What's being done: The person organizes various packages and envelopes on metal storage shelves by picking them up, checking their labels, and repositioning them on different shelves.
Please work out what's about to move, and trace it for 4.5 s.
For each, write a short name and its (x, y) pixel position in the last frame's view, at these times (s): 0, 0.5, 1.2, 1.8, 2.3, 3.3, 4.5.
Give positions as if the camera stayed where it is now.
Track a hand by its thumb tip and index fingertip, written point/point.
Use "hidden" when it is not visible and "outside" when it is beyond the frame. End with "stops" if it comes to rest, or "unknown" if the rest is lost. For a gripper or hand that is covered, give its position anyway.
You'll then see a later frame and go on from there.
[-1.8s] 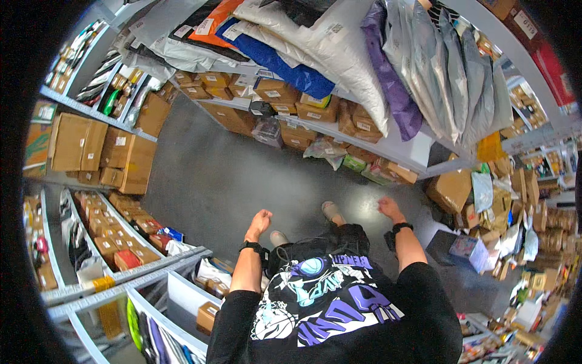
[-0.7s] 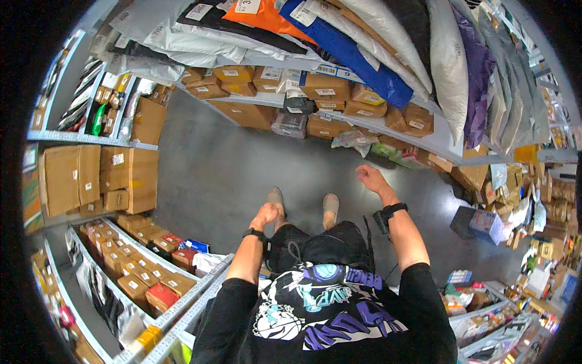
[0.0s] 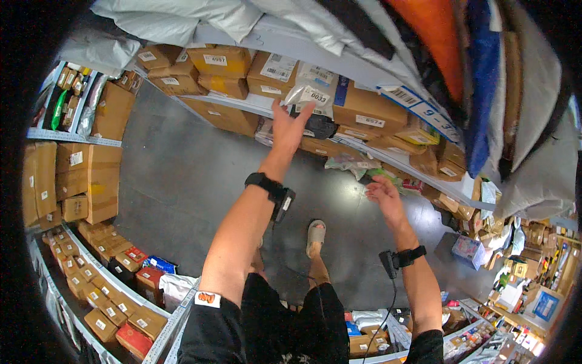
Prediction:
white plastic-wrapped parcel 0033: (314, 88) (322, 84) (321, 86) (323, 83) (280, 114) (232, 190) (237, 197)
cardboard box with blue tape 8574: (368, 107) (368, 107) (368, 107) (378, 111) (372, 115) (294, 76) (295, 94)
left hand: (311, 103)/(281, 96) (331, 90)/(292, 90) (320, 96)/(310, 91) (338, 83)/(304, 83) (275, 139)/(260, 124) (224, 213)/(221, 197) (229, 217)/(228, 202)
right hand: (374, 187)/(375, 175) (324, 131)/(323, 137) (313, 152)/(321, 144) (404, 121)/(416, 130) (398, 140)/(399, 140) (304, 96)/(321, 100) (300, 131)/(321, 128)

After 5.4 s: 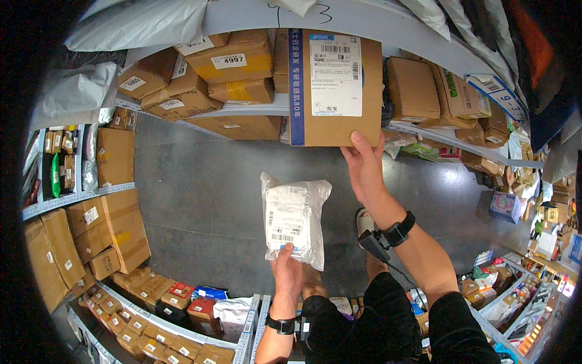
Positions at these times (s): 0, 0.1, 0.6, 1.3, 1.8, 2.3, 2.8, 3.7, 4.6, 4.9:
white plastic-wrapped parcel 0033: (294, 220) (294, 220) (295, 219) (318, 206) (334, 201) (332, 202) (329, 203) (327, 207) (336, 201) (336, 209)
cardboard box with blue tape 8574: (335, 88) (335, 88) (342, 63) (313, 57) stops
black plastic parcel: (357, 104) (357, 104) (357, 104) (357, 104) (358, 97) (349, 89) (358, 93) stops
plain brown taped box: (413, 89) (413, 89) (413, 89) (413, 89) (413, 89) (413, 89) (409, 91) (413, 91) (406, 87) (399, 84)
left hand: (291, 245)/(283, 228) (291, 245)/(283, 228) (290, 245)/(284, 229) (312, 229)/(305, 215) (327, 221)/(321, 209) (323, 223)/(318, 210) (320, 223)/(317, 212) (321, 231)/(316, 217) (326, 229)/(320, 213) (327, 234)/(319, 217)

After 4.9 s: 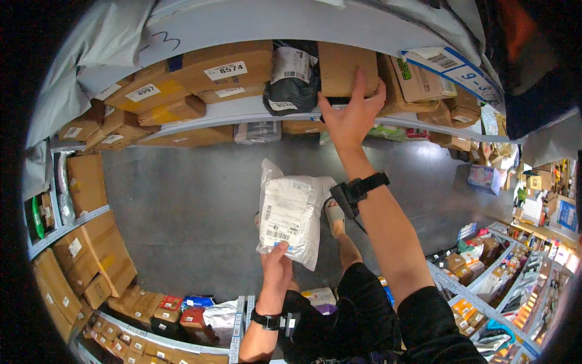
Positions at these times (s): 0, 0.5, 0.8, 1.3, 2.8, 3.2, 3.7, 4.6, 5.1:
white plastic-wrapped parcel 0033: (292, 217) (269, 201) (300, 178) (314, 75) (294, 67) stops
plain brown taped box: (348, 71) (354, 73) (352, 79) (359, 80) hidden hidden hidden hidden hidden
brown paper-wrapped parcel: (400, 100) (400, 100) (400, 100) (400, 100) (423, 96) (398, 94) (407, 104) stops
flat brown taped parcel: (436, 116) (436, 116) (436, 116) (436, 116) (436, 116) (436, 116) (436, 108) (437, 95) (477, 125)
left hand: (286, 243)/(277, 225) (259, 238)/(259, 213) (285, 218)/(282, 188) (301, 64)/(292, 61) (276, 89)/(277, 90) (320, 111)/(304, 105) (349, 129)/(341, 123) (439, 125)/(442, 110) (418, 167)/(424, 146)
right hand: (325, 97)/(361, 69) (325, 92)/(365, 69) (351, 111)/(379, 83) (386, 154)/(390, 135) (399, 110)/(429, 86) (411, 102)/(424, 95) (438, 115)/(443, 108) (458, 115)/(474, 101) (460, 108)/(477, 99)

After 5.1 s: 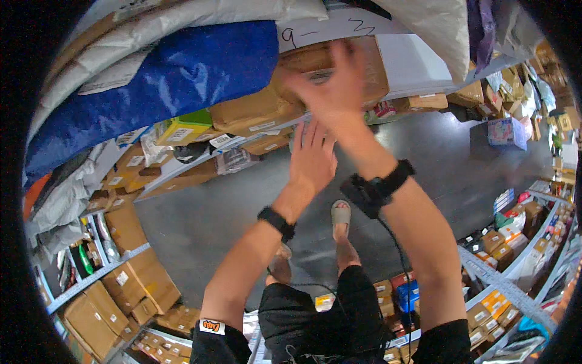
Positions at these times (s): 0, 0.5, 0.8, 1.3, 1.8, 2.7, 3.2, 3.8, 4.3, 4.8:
left hand: (330, 158)/(327, 132) (270, 248)/(265, 227) (267, 280)/(258, 264) (244, 297)/(242, 293) (223, 300)/(225, 302) unknown
right hand: (282, 78)/(321, 43) (349, 88)/(380, 71) (370, 86)/(385, 64) (388, 239)/(390, 238) (333, 236)/(333, 229) unknown

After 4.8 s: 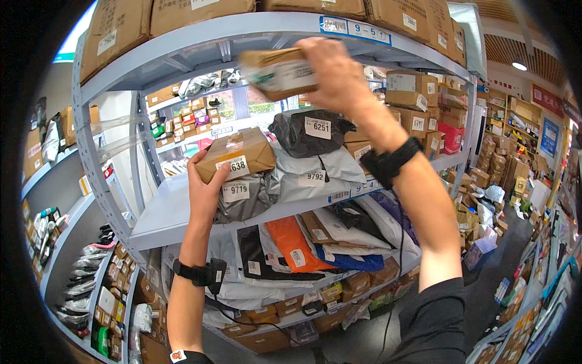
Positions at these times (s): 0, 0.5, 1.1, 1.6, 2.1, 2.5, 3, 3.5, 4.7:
cardboard box with grey tape 0264: (282, 74) (354, 86) (346, 98) hidden hidden hidden hidden hidden hidden
flat cardboard box 1638: (236, 157) (237, 157) (223, 151) (223, 151) hidden hidden hidden hidden hidden
left hand: (228, 164)/(207, 153) (235, 169)/(209, 154) (204, 213)/(178, 195) outside outside outside outside outside (95, 324)/(94, 325)
right hand: (312, 89)/(301, 46) (376, 101)/(369, 67) (367, 146)/(367, 131) (365, 359)/(362, 361) (332, 359)/(331, 361) (235, 362)/(235, 361) outside outside/(132, 360) (127, 300)/(128, 296)

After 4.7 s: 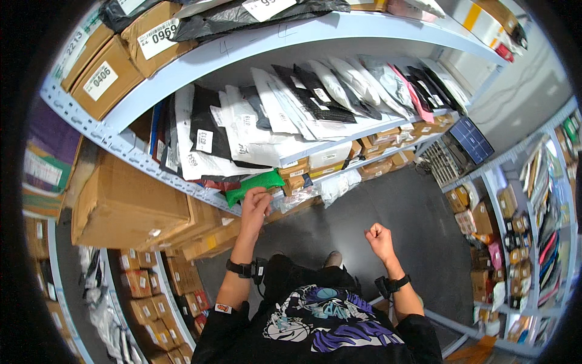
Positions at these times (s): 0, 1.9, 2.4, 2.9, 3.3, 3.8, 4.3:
left hand: (268, 197)/(266, 191) (294, 193)/(297, 191) (300, 195)/(302, 193) (299, 190)/(300, 187) (265, 179)/(253, 165) (274, 176)/(261, 158) (256, 159)/(265, 156)

